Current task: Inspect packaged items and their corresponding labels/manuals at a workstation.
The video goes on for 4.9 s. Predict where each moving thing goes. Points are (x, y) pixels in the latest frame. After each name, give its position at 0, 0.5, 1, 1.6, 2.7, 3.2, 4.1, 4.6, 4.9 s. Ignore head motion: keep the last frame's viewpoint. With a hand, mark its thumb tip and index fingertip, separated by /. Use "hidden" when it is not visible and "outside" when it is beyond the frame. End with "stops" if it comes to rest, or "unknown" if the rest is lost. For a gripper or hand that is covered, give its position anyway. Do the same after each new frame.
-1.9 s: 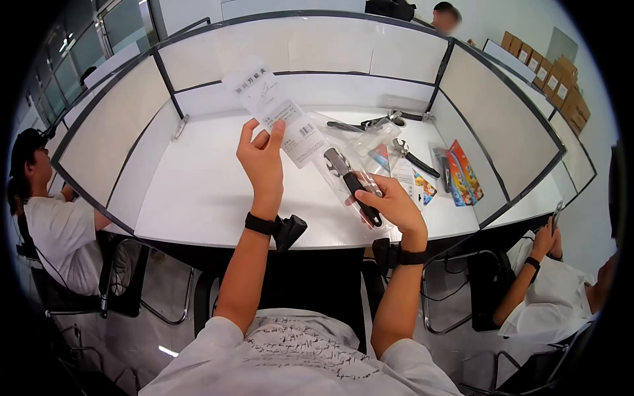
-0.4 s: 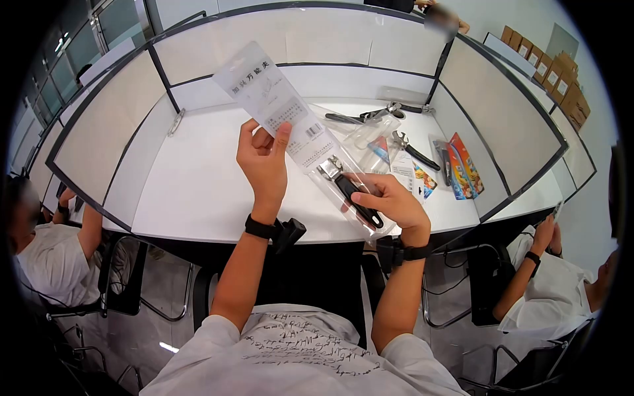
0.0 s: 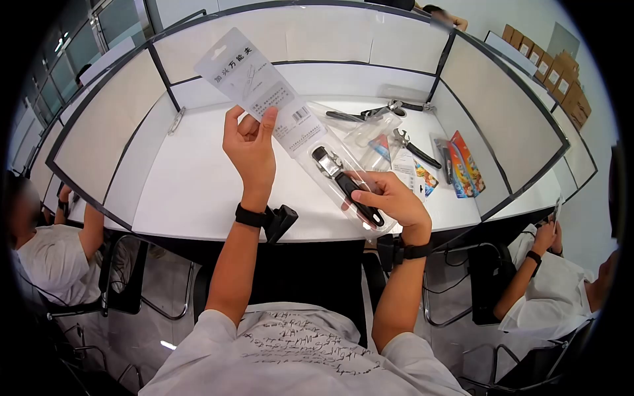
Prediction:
right hand: (351, 192)/(338, 175) (351, 189)/(339, 174) (351, 190)/(339, 173) (350, 195)/(339, 177) (348, 197)/(348, 199) (347, 193)/(344, 196) (348, 196)/(334, 177) stops

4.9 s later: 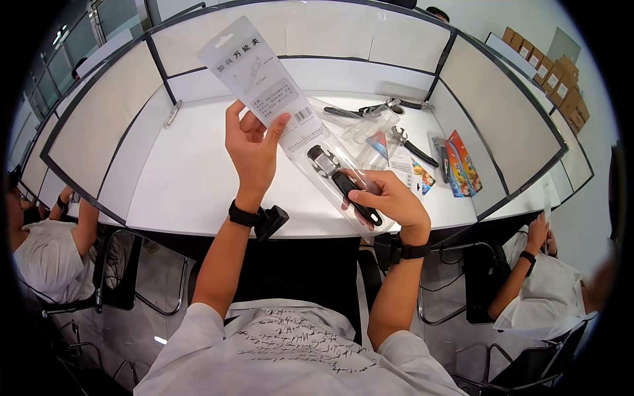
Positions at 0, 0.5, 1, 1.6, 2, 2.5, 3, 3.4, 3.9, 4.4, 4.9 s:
printed backing card: (265, 88) (282, 113) (289, 109) (273, 118) (279, 126) (284, 148) (286, 148) (291, 152) (289, 151) (289, 151) (302, 155)
black-handled gripper in clear blister: (343, 183) (331, 178) (317, 165) (308, 159) (312, 159) (301, 157) (288, 149) (291, 152) (289, 151) (291, 152) (302, 155)
left hand: (283, 112)/(260, 97) (294, 128)/(279, 117) (287, 124)/(292, 124) (288, 134)/(274, 124) (294, 140)/(287, 129) (294, 150)/(271, 135) (286, 146)/(280, 133) (296, 150)/(280, 138) (276, 142)/(278, 138) (268, 141)/(280, 141) (292, 149)/(288, 139)
right hand: (348, 191)/(336, 172) (345, 155)/(323, 161) (342, 152)/(324, 151) (332, 161)/(322, 157) (341, 155)/(324, 148) (352, 144)/(326, 150) (332, 169)/(328, 155) (328, 169)/(328, 161) (331, 169)/(336, 165) (332, 160)/(353, 165) (350, 159)/(344, 160)

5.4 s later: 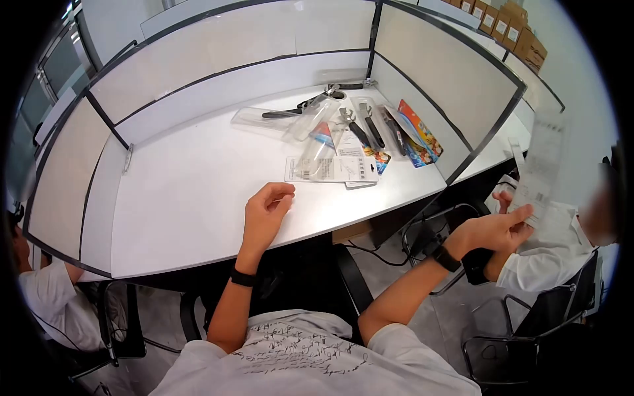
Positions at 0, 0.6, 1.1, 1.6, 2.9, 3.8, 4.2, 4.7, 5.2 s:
printed backing card: hidden hidden hidden hidden (414, 88) (260, 161) (282, 126) (248, 155) (370, 104)
black-handled gripper in clear blister: (393, 131) (393, 131) (393, 131) (389, 125) (400, 96) (239, 173) (227, 180) (218, 184) (263, 199)
left hand: (288, 193)/(292, 188) (288, 200)/(293, 200) (289, 202)/(294, 201) (288, 203)/(293, 203) (289, 205)/(295, 204) (253, 168)/(257, 164) (242, 172)/(249, 162) (230, 174)/(236, 160) (276, 197)/(284, 185)
right hand: (519, 201)/(510, 197) (467, 173)/(471, 170) (386, 148)/(393, 125) (395, 140)/(391, 122) (403, 105)/(412, 104) (271, 175)/(268, 177) (303, 155)/(297, 126) (266, 165)/(258, 125) (355, 124)/(370, 100)

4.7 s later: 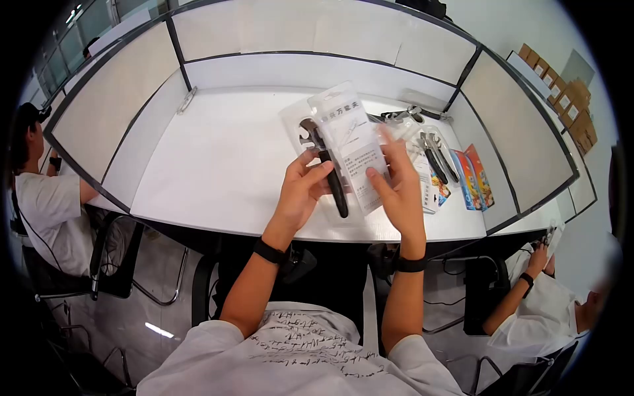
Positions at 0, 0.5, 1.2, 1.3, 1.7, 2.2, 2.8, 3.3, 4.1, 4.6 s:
printed backing card: (354, 148) (476, 150) (464, 139) (450, 144) (463, 138) (418, 154) (378, 194) (414, 172) stops
black-handled gripper in clear blister: (326, 166) (358, 198) (362, 207) (361, 207) (362, 205) (364, 207) (367, 210) (409, 174) stops
left hand: (325, 158)/(331, 147) (362, 197)/(368, 188) (362, 207)/(372, 192) (361, 209)/(372, 193) (365, 207)/(371, 196) (365, 209)/(374, 192) (359, 179)/(372, 192) (368, 193)/(369, 167) (368, 190)/(363, 165) (367, 192)/(363, 165)
right hand: (367, 164)/(374, 125) (462, 162)/(474, 146) (446, 152)/(454, 139) (434, 158)/(440, 140) (444, 152)/(454, 138) (415, 164)/(433, 138) (410, 170)/(413, 149) (450, 165)/(458, 153) (454, 161)/(459, 151) (449, 161)/(457, 147)

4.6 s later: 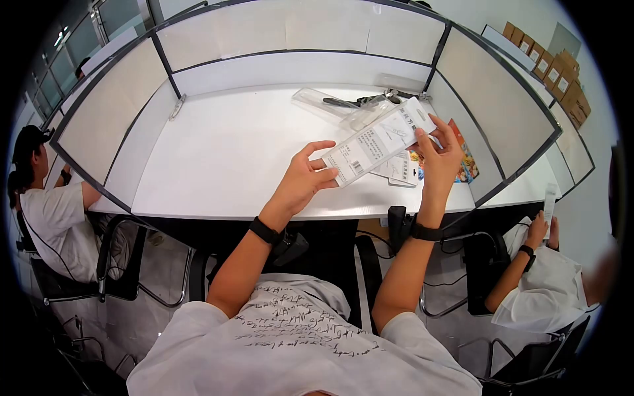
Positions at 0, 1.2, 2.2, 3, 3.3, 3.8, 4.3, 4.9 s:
printed backing card: (379, 142) (374, 145) (552, 202) hidden hidden hidden hidden hidden
black-handled gripper in clear blister: (376, 144) (374, 145) (552, 202) hidden hidden hidden hidden hidden
left hand: (336, 167)/(333, 144) (330, 160)/(330, 141) (328, 167)/(336, 162) (327, 169)/(336, 168) (327, 171)/(337, 170) stops
right hand: (415, 128)/(423, 115) (412, 131)/(414, 117) (527, 239)/(527, 229) (491, 203)/(497, 195) (474, 167)/(480, 157) (462, 170)/(470, 165) (464, 171)/(469, 172) (460, 153)/(463, 150)

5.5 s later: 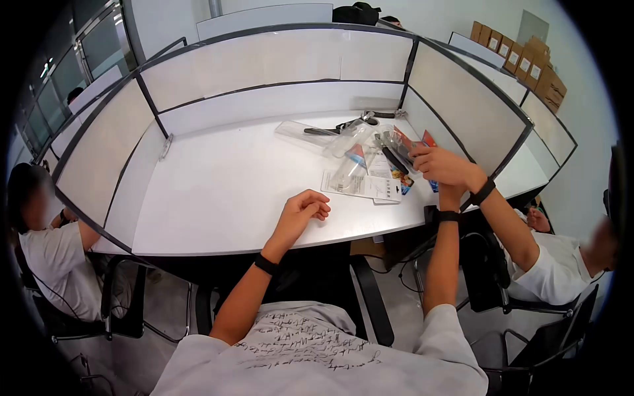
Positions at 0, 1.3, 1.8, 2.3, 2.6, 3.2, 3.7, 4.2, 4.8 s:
printed backing card: (432, 148) (301, 193) (303, 193) (304, 193) (298, 190) (253, 177) (271, 172) (263, 179) (278, 169)
black-handled gripper in clear blister: (401, 156) (401, 156) (403, 154) (397, 137) (356, 139) (275, 192) (267, 214) (277, 209) (280, 219)
left hand: (317, 200)/(326, 199) (307, 188)/(311, 186) (307, 188)/(312, 186) (307, 190)/(311, 189) (299, 185)/(303, 167) (253, 173)/(263, 169) (263, 187)/(271, 190) (272, 194)/(268, 174) (277, 201)/(263, 172)
right hand: (440, 162)/(441, 161) (401, 165)/(401, 152) (400, 158)/(405, 151) (397, 141)/(398, 137) (358, 149)/(354, 133) (275, 199)/(282, 177) (292, 180)/(299, 148) (288, 194)/(284, 182) (310, 168)/(307, 154)

